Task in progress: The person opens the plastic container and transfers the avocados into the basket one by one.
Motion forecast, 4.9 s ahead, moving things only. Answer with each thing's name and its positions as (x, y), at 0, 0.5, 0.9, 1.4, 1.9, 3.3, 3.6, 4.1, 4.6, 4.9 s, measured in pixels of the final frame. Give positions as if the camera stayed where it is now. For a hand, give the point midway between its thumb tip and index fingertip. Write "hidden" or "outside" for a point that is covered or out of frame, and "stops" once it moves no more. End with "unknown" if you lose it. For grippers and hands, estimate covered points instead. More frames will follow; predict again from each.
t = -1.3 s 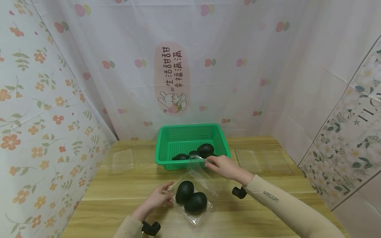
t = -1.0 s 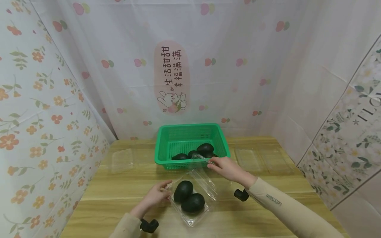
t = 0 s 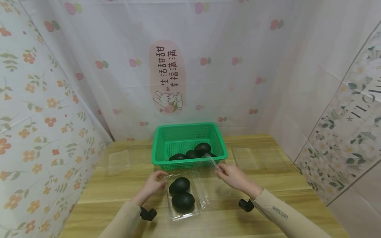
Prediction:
left hand: (169, 180) (168, 178) (168, 177) (165, 176) (163, 178) (166, 187) stops
right hand: (218, 174) (223, 178) (225, 182) (229, 187) (228, 190) (226, 187) (218, 186) (196, 190) (183, 196) (180, 199)

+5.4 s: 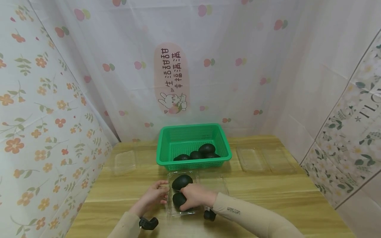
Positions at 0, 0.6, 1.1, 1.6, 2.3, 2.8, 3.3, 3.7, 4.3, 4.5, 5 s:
dark green avocado: (180, 200) (180, 201) (179, 201) (179, 201) (179, 199) (179, 200) (180, 198) (181, 198) (183, 192) (184, 188) (186, 172)
right hand: (184, 205) (184, 205) (181, 205) (181, 204) (181, 202) (180, 202) (181, 200) (182, 199) (184, 194) (185, 190) (187, 173)

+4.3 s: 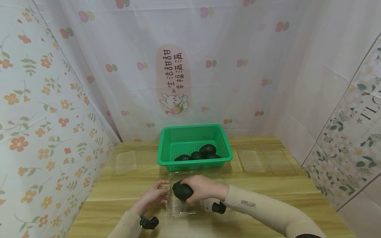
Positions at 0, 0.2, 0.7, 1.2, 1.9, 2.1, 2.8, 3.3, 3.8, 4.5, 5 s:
dark green avocado: (183, 192) (185, 188) (187, 172) (189, 154) (189, 143) (189, 141) (191, 136) (191, 137) (191, 138) (188, 143) (189, 146)
right hand: (185, 193) (186, 190) (188, 173) (189, 156) (189, 144) (189, 142) (190, 136) (191, 137) (190, 137) (188, 143) (187, 146)

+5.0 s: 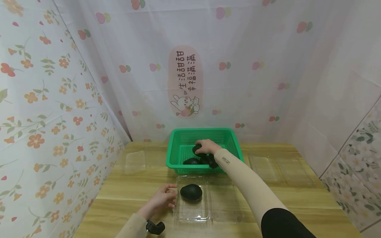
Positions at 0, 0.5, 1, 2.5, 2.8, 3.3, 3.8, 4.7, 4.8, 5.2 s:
dark green avocado: (198, 149) (197, 152) (196, 152) (195, 153) (195, 154) (194, 156) stops
right hand: (197, 149) (195, 150) (194, 151) (195, 151) (195, 152) (195, 155) (194, 155) (194, 158) stops

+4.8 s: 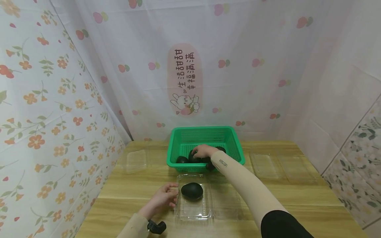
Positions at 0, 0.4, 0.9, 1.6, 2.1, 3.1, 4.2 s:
dark green avocado: (192, 190) (192, 190) (192, 190) (192, 190) (192, 190) (190, 198) (191, 200)
right hand: (194, 156) (195, 157) (195, 155) (192, 166) (191, 187) (188, 203) (189, 205)

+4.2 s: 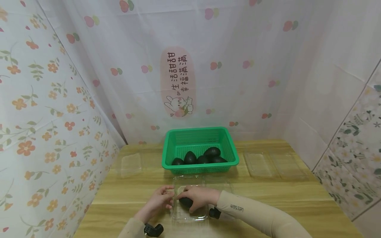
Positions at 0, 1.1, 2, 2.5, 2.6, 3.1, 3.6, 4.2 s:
dark green avocado: (187, 202) (190, 197) (194, 183) (193, 178) (193, 176) (194, 168) (194, 160) (195, 155)
right hand: (185, 207) (188, 202) (193, 188) (192, 182) (192, 181) (192, 173) (193, 165) (193, 157)

